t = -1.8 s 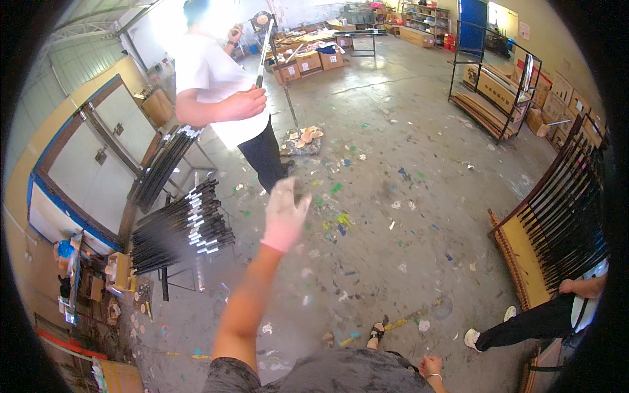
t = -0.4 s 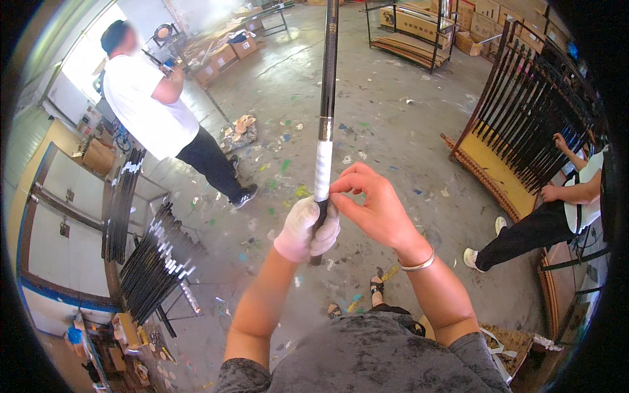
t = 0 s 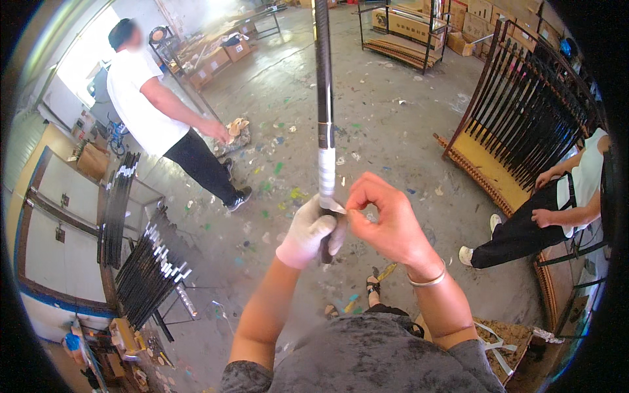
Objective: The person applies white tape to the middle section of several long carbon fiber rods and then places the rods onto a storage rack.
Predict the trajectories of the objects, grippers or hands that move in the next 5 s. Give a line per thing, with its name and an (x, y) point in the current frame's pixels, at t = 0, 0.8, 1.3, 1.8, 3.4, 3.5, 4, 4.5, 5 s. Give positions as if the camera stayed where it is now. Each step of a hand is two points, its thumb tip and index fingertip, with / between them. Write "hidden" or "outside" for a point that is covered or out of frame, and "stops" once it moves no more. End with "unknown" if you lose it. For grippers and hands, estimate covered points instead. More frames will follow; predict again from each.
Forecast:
long black carbon fiber rod: (324, 81) (294, 126) (360, 126) (444, 201) hidden hidden hidden hidden hidden
strip of white tape: (327, 177) (531, 171) (488, 273) (524, 317) hidden hidden hidden hidden hidden
left hand: (333, 217)/(339, 209) (328, 243)/(321, 246) (370, 207)/(367, 215) (458, 201)/(458, 202) (282, 311)/(284, 309) (283, 308)/(287, 306) (288, 320)/(293, 323) (292, 310)/(295, 310) (294, 318)/(297, 319)
right hand: (348, 216)/(353, 209) (522, 183)/(525, 187) (490, 303)/(494, 303) (516, 353)/(520, 353) (432, 298)/(433, 298) (427, 291)/(427, 291) (429, 305)/(429, 306) (427, 292)/(425, 294) (428, 309)/(426, 311)

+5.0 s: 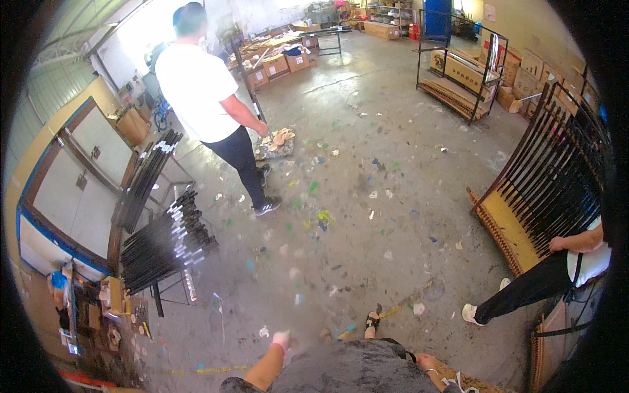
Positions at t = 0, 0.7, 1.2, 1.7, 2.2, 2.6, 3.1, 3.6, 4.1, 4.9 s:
long black carbon fiber rod: (247, 84) (247, 84) (257, 79) (328, 108) (378, 115) (385, 132) (382, 137) (355, 142) (388, 145) (380, 138)
strip of white tape: hidden (234, 87) (247, 104) (270, 145) (350, 185) (360, 206) (366, 219) (354, 229) (456, 242) (469, 248)
left hand: (289, 331)/(292, 333) (289, 229)/(277, 215) (234, 134)/(219, 123) (259, 161)/(251, 154) (343, 216)/(353, 222) (356, 239)/(355, 232) (367, 251)/(366, 243) (363, 261)/(361, 254) (362, 248)/(370, 249) (373, 222)/(373, 224)
right hand: (418, 355)/(416, 357) (421, 346)/(419, 347) (420, 345)/(418, 346) (424, 343)/(424, 342) (375, 230)/(376, 218) (367, 236)/(366, 228) (381, 253)/(384, 250) (393, 245)/(398, 241) (531, 279)/(531, 283) (554, 305)/(553, 310)

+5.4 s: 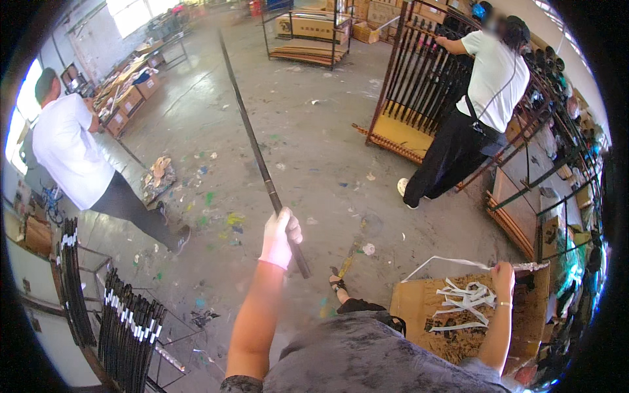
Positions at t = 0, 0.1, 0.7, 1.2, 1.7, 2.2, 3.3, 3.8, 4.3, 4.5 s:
long black carbon fiber rod: (255, 147) (277, 158) (323, 186) (341, 198) (384, 189) (412, 146) (426, 138) hidden hidden hidden
strip of white tape: (444, 259) (455, 282) hidden hidden hidden hidden hidden hidden hidden hidden
left hand: (287, 208)/(289, 215) (300, 208)/(303, 216) (335, 198)/(338, 208) (347, 206)/(351, 217) (355, 219)/(364, 227) (263, 277)/(272, 278) (278, 286)/(286, 282) (263, 270)/(267, 268) (225, 246)/(207, 236) (130, 193)/(111, 188)
right hand: (498, 270)/(500, 270) (507, 282)/(510, 282) (383, 274)/(391, 249) (371, 263)/(370, 251) (403, 193)/(408, 188) (447, 111)/(451, 108) (465, 96)/(469, 91) (440, 151)/(441, 145) (401, 292)/(404, 291) (400, 278)/(400, 278)

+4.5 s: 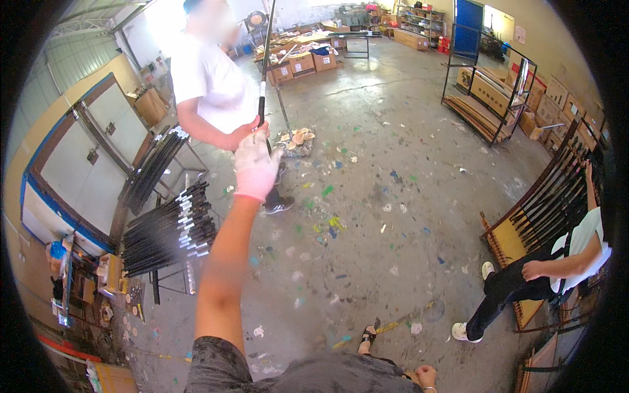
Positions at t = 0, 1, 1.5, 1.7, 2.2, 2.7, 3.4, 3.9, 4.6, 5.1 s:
long black carbon fiber rod: (266, 57) (266, 57) (266, 57) (266, 57) (320, 114) (365, 106) (464, 167) (452, 182) (431, 200) (426, 190)
strip of white tape: (262, 89) (262, 89) (262, 89) (262, 89) (284, 150) (315, 144) (425, 243) (425, 269) (547, 278) (467, 391)
left hand: (280, 152)/(265, 136) (284, 193)/(270, 180) (285, 200)/(271, 187) (285, 201)/(270, 187) (276, 184)/(261, 170) (303, 168)/(297, 156) (380, 246)/(391, 262) (403, 276)/(401, 272) (373, 289)/(374, 284) (398, 262)/(394, 264)
right hand: (418, 370)/(418, 370) (418, 368)/(423, 366) (415, 369)/(418, 368) (416, 368)/(419, 367) (418, 372)/(421, 371) (419, 359)/(420, 358) (406, 251)/(404, 246) (420, 274)/(423, 273) (545, 295)/(545, 299) outside

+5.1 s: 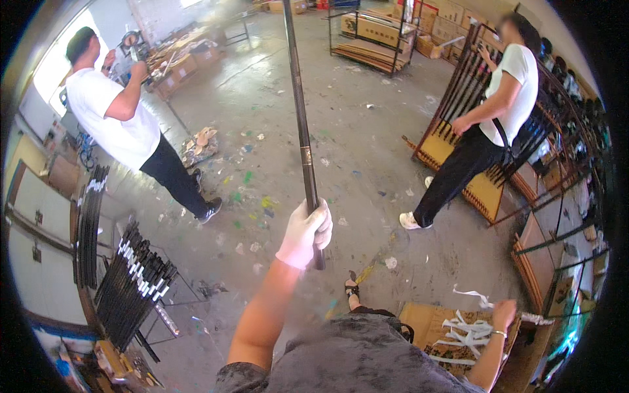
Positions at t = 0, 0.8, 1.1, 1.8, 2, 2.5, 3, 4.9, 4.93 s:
long black carbon fiber rod: (301, 116) (350, 190) (374, 196) (437, 190) (436, 172) hidden hidden hidden hidden
left hand: (327, 207)/(324, 211) (359, 195)/(362, 207) (380, 194)/(388, 206) (375, 227)/(387, 236) (346, 244)/(358, 248) (301, 276)/(314, 274) stops
right hand: (496, 304)/(500, 305) (398, 273)/(395, 259) (405, 244)/(409, 235) (486, 143)/(490, 139) (486, 131)/(486, 121) (436, 239)/(439, 226) (404, 314)/(406, 315) (399, 304)/(399, 305) (399, 304)/(399, 305)

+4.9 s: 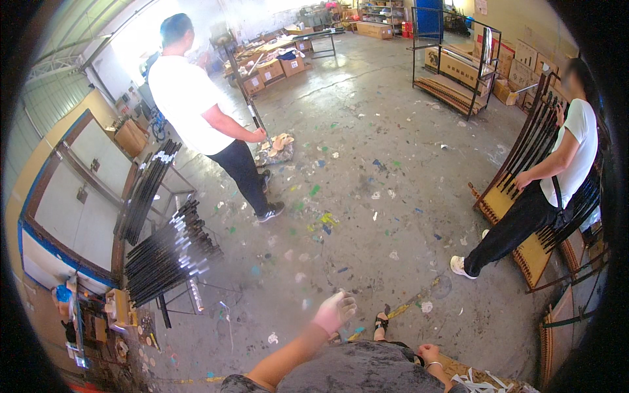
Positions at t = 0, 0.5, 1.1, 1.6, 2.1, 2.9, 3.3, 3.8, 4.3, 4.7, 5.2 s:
left hand: (343, 293)/(350, 295) (343, 296)/(352, 298) (344, 296)/(353, 297) (341, 272)/(346, 271) (346, 289)/(352, 290) stops

